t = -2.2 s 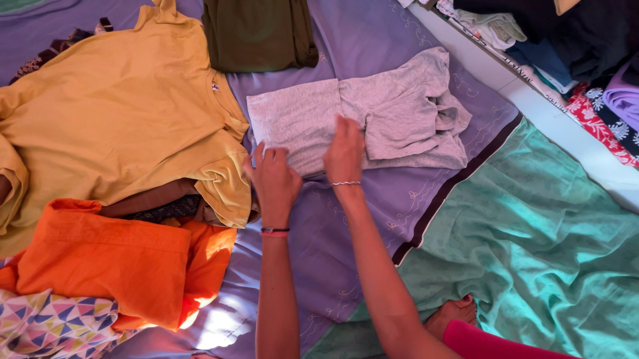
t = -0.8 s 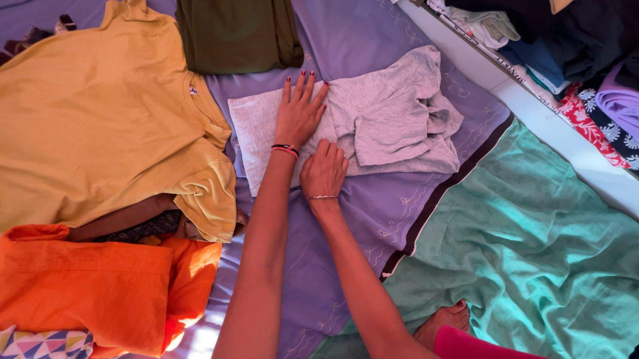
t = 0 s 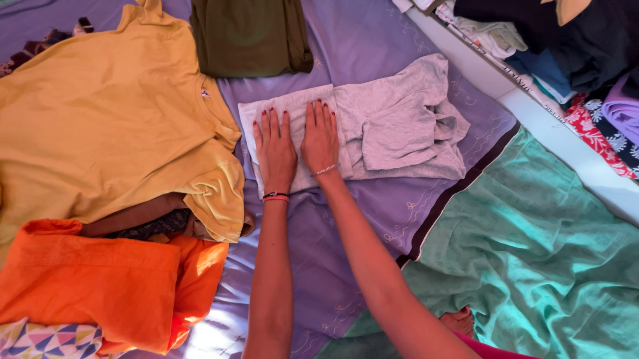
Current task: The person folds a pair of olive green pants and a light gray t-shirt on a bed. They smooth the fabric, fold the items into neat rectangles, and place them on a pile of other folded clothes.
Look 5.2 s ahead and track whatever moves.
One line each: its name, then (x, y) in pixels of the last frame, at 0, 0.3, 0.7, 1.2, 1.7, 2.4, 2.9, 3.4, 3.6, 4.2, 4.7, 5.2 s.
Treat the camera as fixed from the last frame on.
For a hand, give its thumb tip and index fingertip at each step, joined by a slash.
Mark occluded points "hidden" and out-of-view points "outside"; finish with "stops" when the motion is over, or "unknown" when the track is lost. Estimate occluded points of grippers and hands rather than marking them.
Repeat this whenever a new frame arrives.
light gray t-shirt: (355, 128) (355, 128) (355, 128) (355, 128) (355, 128) (333, 133) (301, 140) (317, 134) (318, 133) (336, 136) (312, 135) (283, 146)
left hand: (291, 135)/(284, 111) (283, 139)/(267, 117) (286, 147)/(278, 120) (293, 148)/(282, 121) (274, 143)/(237, 128) (245, 147)/(237, 128) (227, 140)/(215, 109) (354, 133)/(324, 102) (357, 139)/(334, 111) (328, 128)/(318, 104) (236, 129)/(237, 98) (188, 155)/(167, 129)
right hand: (306, 126)/(311, 101) (320, 122)/(333, 103) (299, 133)/(301, 110) (297, 129)/(300, 104) (310, 129)/(329, 108) (293, 136)/(309, 115) (259, 143)/(256, 132) (358, 111)/(338, 108) (355, 117)/(344, 112) (357, 106)/(363, 101) (349, 127)/(369, 106) (354, 128)/(368, 107)

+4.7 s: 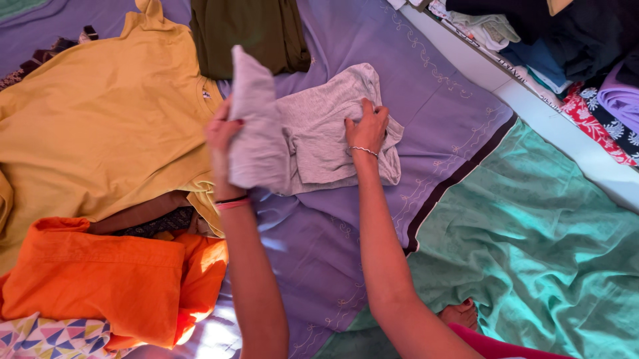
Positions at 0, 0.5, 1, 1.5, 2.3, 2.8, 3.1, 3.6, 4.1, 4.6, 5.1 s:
light gray t-shirt: (310, 130) (282, 141) (276, 144) (277, 142) (281, 139) (274, 143) (271, 138) (272, 144) (272, 143) (271, 148) (275, 149)
left hand: (235, 124)/(236, 94) (190, 150)/(169, 125) (348, 141)/(345, 105) (340, 125)/(329, 93) (303, 154)/(303, 136) (321, 164)/(315, 130) (304, 150)/(310, 141) (319, 170)/(331, 161) (313, 167)/(318, 165) (323, 174)/(321, 168) (317, 166)/(320, 161)
right hand: (347, 122)/(365, 100) (351, 122)/(364, 101) (356, 119)/(370, 115) (354, 106)/(353, 100) (340, 122)/(336, 125) (344, 153)/(335, 146) (332, 141)/(333, 117) (377, 113)/(377, 98) (369, 99)/(377, 110) (373, 105)/(389, 90) (348, 113)/(348, 95)

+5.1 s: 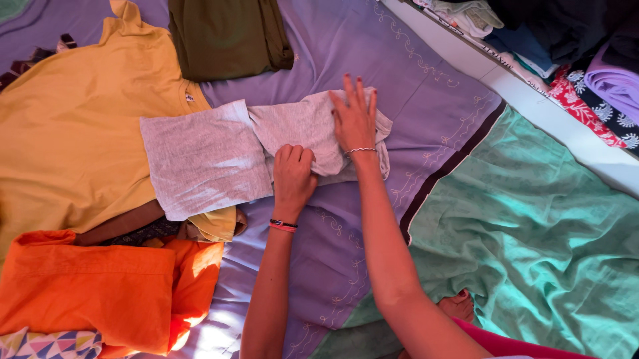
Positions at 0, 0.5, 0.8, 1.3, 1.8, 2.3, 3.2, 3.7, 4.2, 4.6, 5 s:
light gray t-shirt: (263, 150) (259, 146) (259, 141) (258, 142) (261, 137) (262, 138) (283, 141) (267, 136) stops
left hand: (306, 165)/(309, 160) (311, 140)/(310, 134) (329, 137)/(334, 126) (335, 153)/(341, 139) (337, 156)/(343, 142) (335, 160)/(344, 136) (307, 88)/(278, 67) (302, 136)/(303, 119) (296, 141)/(296, 132) (282, 129)/(273, 112) (305, 137)/(279, 115)
right hand: (335, 108)/(333, 91) (351, 85)/(351, 93) (347, 70)/(342, 69) (348, 74)/(349, 69) (357, 57)/(358, 56) (353, 78)/(367, 60) (349, 109)/(357, 115) (343, 104)/(341, 98) (355, 134)/(351, 125) (351, 119)/(359, 117) (312, 121)/(322, 95)

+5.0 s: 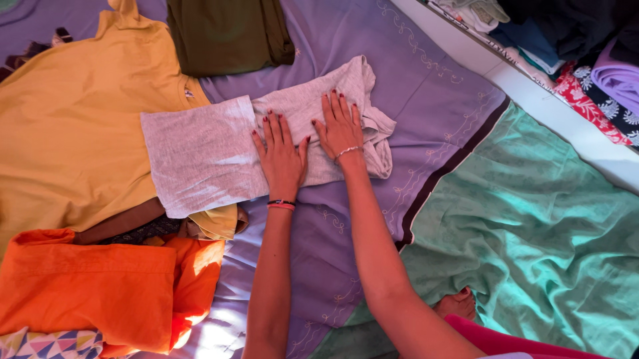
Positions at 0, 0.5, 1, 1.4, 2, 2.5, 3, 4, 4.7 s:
light gray t-shirt: (266, 140) (266, 140) (268, 143) (274, 142) (312, 118) (333, 123) (330, 122) (328, 130) (332, 128)
left hand: (307, 136)/(280, 113) (292, 141)/(272, 119) (185, 149)/(148, 145) (193, 153)/(168, 144) (356, 106)/(332, 66) (331, 131)/(322, 106) (314, 131)/(303, 105) (283, 113)/(271, 111) (300, 168)/(277, 165)
right hand: (315, 118)/(325, 92) (308, 125)/(313, 98) (273, 147)/(266, 113) (250, 160)/(245, 132) (354, 91)/(343, 88) (370, 119)/(370, 112) (328, 117)/(331, 90) (353, 129)/(357, 112) (285, 96)/(288, 86)

